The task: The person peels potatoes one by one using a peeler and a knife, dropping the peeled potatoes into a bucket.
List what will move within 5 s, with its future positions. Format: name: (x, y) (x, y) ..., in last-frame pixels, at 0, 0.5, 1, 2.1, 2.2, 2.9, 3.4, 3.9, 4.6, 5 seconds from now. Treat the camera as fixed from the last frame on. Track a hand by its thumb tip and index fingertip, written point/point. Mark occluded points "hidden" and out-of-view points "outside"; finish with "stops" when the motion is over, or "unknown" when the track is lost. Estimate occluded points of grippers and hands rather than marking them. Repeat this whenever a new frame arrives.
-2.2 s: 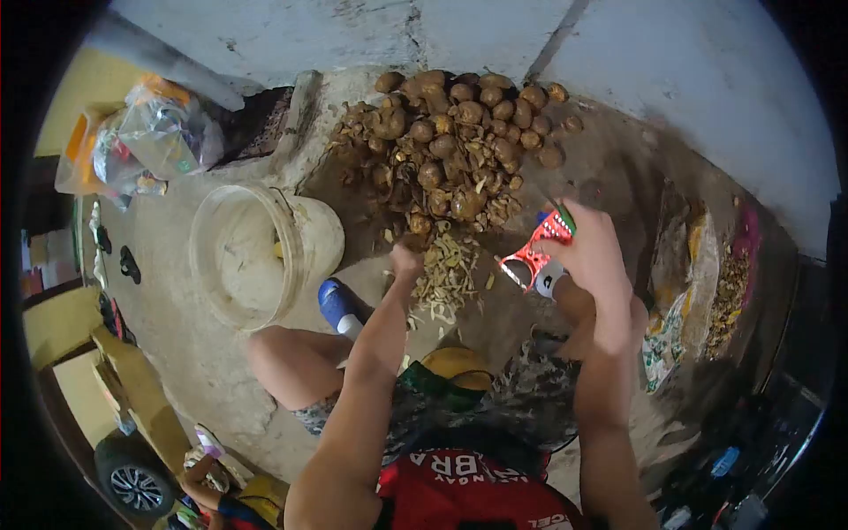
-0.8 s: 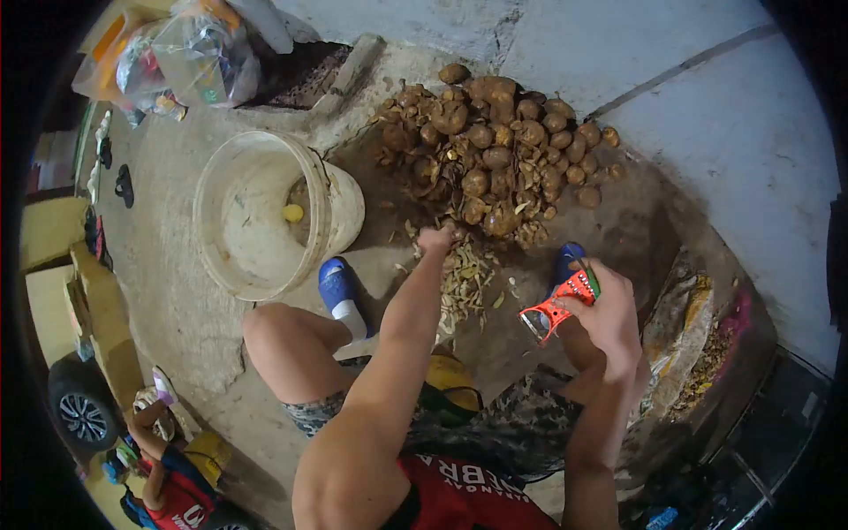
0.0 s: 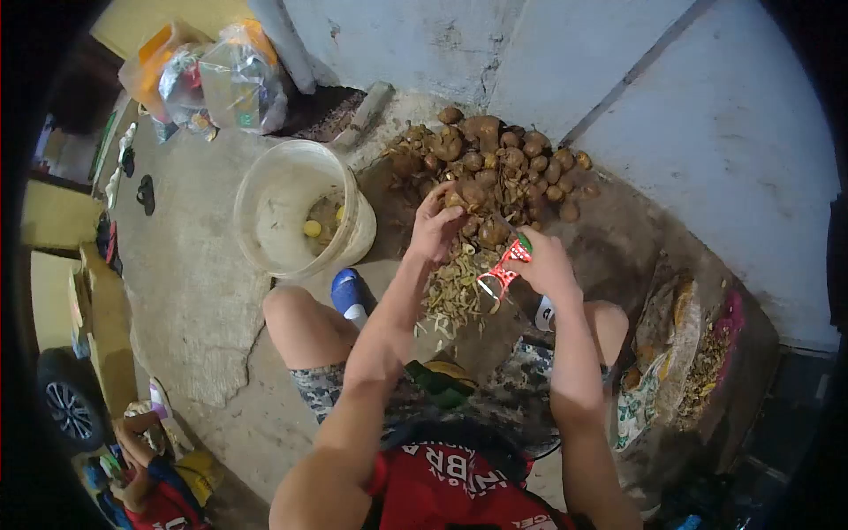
orange peeler: (505, 270) (456, 303) (440, 331) (451, 323) (448, 331) (457, 323) (464, 310) stops
green-handled knife: (521, 238) (477, 279) (461, 305) (473, 299) (469, 304) (485, 297) (483, 290) stops
lumpy brown potato: (457, 201) (427, 267) (420, 276) (422, 264) (423, 262) (418, 269) (438, 273) (434, 277) (420, 267) (426, 270)
left hand: (459, 209)/(453, 184) (419, 285)/(412, 246) (398, 284)/(400, 263) (394, 260)/(431, 261) (396, 259)/(432, 261) (394, 269)/(429, 263) (435, 296)/(423, 249) (433, 301)/(413, 257) (419, 291)/(399, 241) (399, 273)/(418, 244)
right hand: (505, 268)/(520, 232) (455, 305)/(473, 268) (436, 338)/(445, 302) (447, 327)/(462, 295) (445, 332)/(457, 297) (457, 318)/(470, 292) (459, 312)/(476, 278) stops

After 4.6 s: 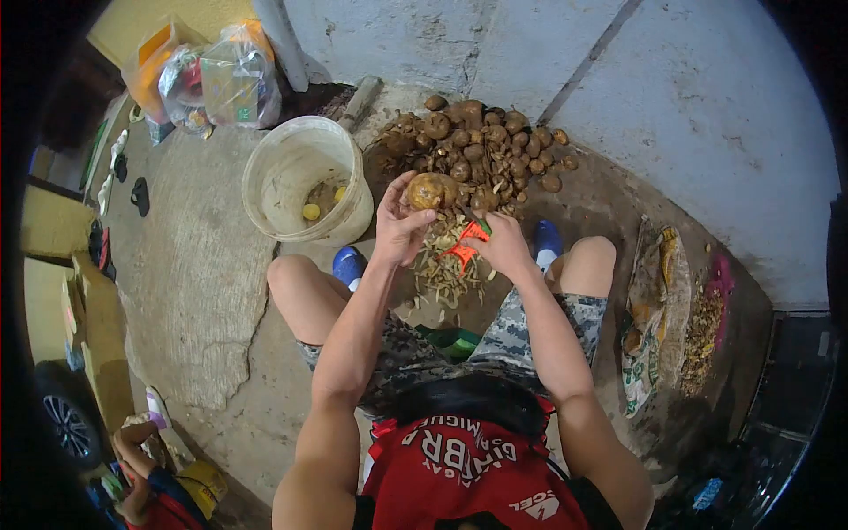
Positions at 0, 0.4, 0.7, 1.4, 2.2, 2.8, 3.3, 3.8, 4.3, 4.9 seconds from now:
orange peeler: (469, 244) (468, 243) (472, 244) (482, 232) (480, 212) (520, 197) (517, 198) (493, 209) (475, 237) (485, 234)
green-handled knife: (484, 225) (484, 225) (486, 223) (508, 212) (515, 191) (546, 182) (546, 185) (529, 194) (478, 217) (463, 222)
lumpy brown potato: (432, 192) (438, 193) (438, 193) (422, 198) (451, 228) (448, 229) (445, 228) (447, 225) (432, 215) (435, 217)
left hand: (433, 211)/(412, 173) (416, 192)/(428, 175) (418, 198)/(429, 179) (395, 185)/(417, 176) (431, 204)/(451, 208) (423, 202)/(451, 206) (424, 208)/(452, 208) (427, 209)/(452, 206) (413, 204)/(433, 199) (413, 206)/(436, 204)
right hand: (464, 242)/(476, 214) (465, 243)/(478, 217) (465, 244)/(478, 220) (482, 230)/(494, 207) (489, 193)/(497, 186) (514, 181)/(520, 175) (513, 185)/(518, 178) (501, 191)/(506, 182) (481, 218)/(481, 204) (477, 225)/(476, 219)

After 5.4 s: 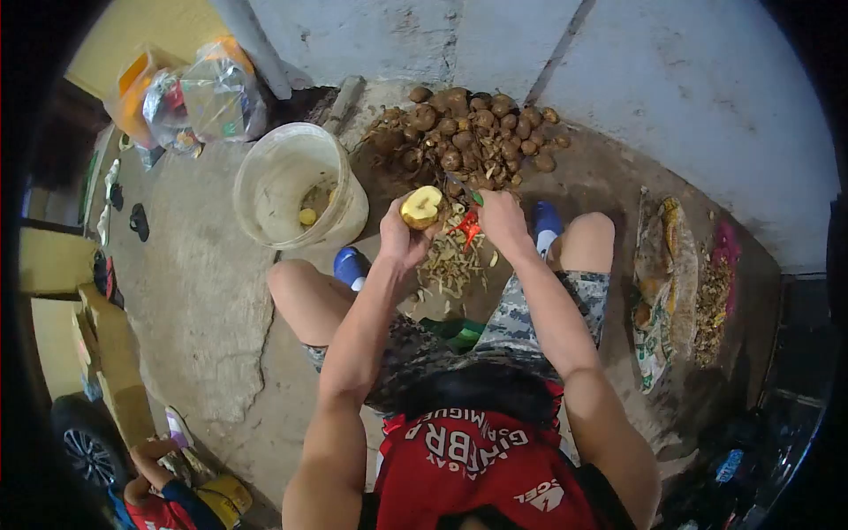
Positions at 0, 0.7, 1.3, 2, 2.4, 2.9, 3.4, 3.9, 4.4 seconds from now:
green-handled knife: (474, 197) (455, 193) (454, 187) hidden hidden (440, 195) (464, 194) stops
lumpy brown potato: (421, 208) (420, 202) (445, 208) (441, 204) (434, 188) (431, 188) (435, 192) stops
left hand: (402, 196)/(426, 190) (395, 188)/(412, 177) (422, 208)/(439, 183) (418, 208)/(431, 177) (423, 203)/(415, 171) (430, 201)/(420, 173) (412, 185)/(426, 183) (412, 193)/(435, 197) (412, 190)/(439, 197)
right hand: (483, 207)/(482, 199) (456, 203)/(464, 195) (438, 244)/(457, 202) (429, 240)/(450, 209) (437, 214)/(454, 216) (443, 207)/(456, 218) (449, 202)/(463, 210) (440, 214)/(464, 212) (436, 220)/(460, 207)

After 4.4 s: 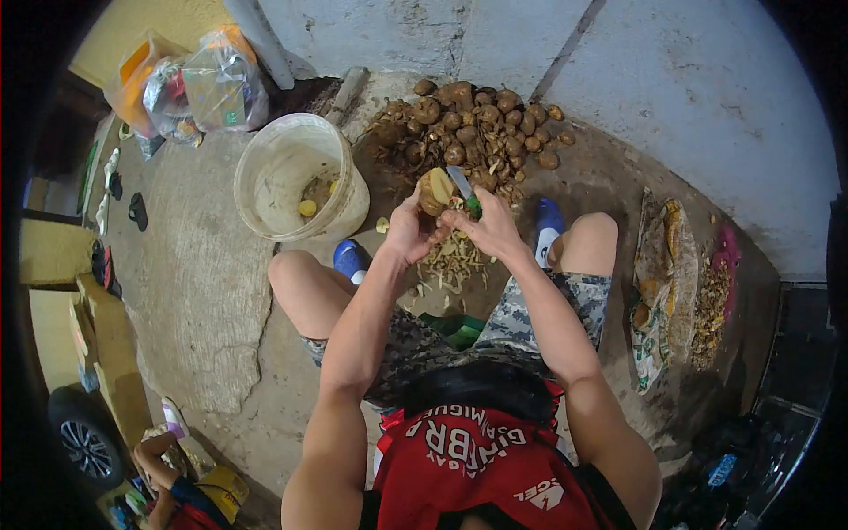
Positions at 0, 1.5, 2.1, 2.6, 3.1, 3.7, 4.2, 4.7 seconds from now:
green-handled knife: (468, 193) (477, 201) (473, 208) (477, 228) (469, 229) (476, 229) (472, 192) (465, 196)
lumpy brown potato: (437, 191) (456, 191) (453, 186) (454, 184) (453, 183) (432, 178) (449, 195) (451, 203)
left hand: (417, 185)/(444, 192) (434, 193)/(458, 201) (438, 194)/(450, 180) (446, 195)/(452, 175) (446, 206)/(440, 163) (436, 199)/(426, 158) (446, 214)/(438, 161) (438, 223)/(435, 160)
right hand: (441, 217)/(465, 203) (444, 216)/(461, 201) (442, 210)/(460, 205) (461, 206)/(470, 225) (465, 192)/(464, 226) (468, 191)/(470, 220) (443, 219)/(466, 200) (443, 233)/(463, 208)

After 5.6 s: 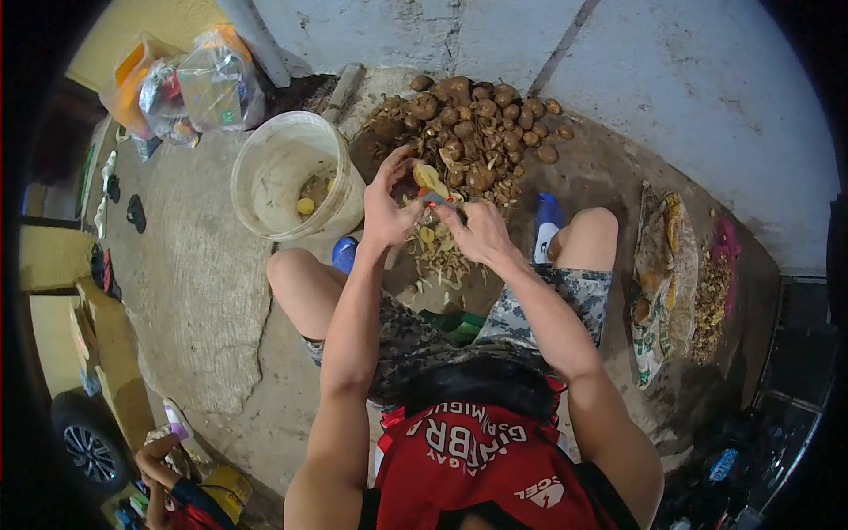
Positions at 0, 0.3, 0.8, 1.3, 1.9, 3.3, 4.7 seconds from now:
green-handled knife: (448, 205) (459, 200) (472, 184) (465, 184) (466, 180) (463, 179) (470, 186)
lumpy brown potato: (428, 179) (434, 186) (441, 174) (455, 193) stops
left hand: (422, 197)/(408, 149) (435, 196)/(429, 166) (433, 191)/(430, 175) (440, 203)/(434, 171) (439, 196)/(438, 169) (435, 200)/(445, 175) (437, 201)/(449, 175)
right hand: (436, 212)/(460, 222) (442, 208)/(459, 208) (459, 194)/(463, 196) (444, 211)/(463, 199) (442, 216)/(472, 196) stops

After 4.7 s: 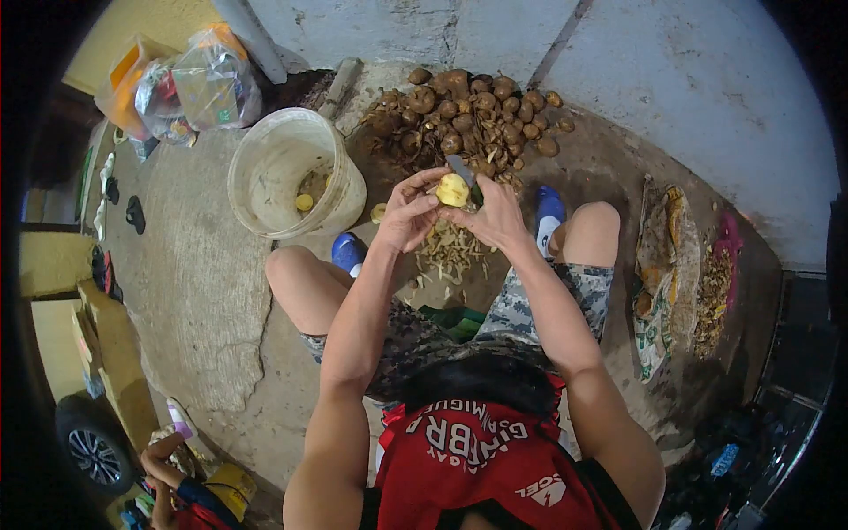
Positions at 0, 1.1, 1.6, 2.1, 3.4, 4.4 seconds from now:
orange peeler: (438, 197) (438, 197) (438, 197) (441, 196) (521, 160) (525, 170)
green-handled knife: (469, 182) (530, 147) (516, 154) (514, 154) (531, 147) (533, 157)
left hand: (435, 198)/(447, 171) (423, 242)/(417, 245) (414, 198)/(401, 189) (441, 194)/(435, 192) (457, 116)/(450, 102) (464, 116)/(452, 102)
right hand: (439, 216)/(474, 190) (522, 162)/(538, 152) (516, 168)/(527, 158) (512, 166)/(524, 156) (538, 156)/(532, 142) (544, 166)/(535, 148)

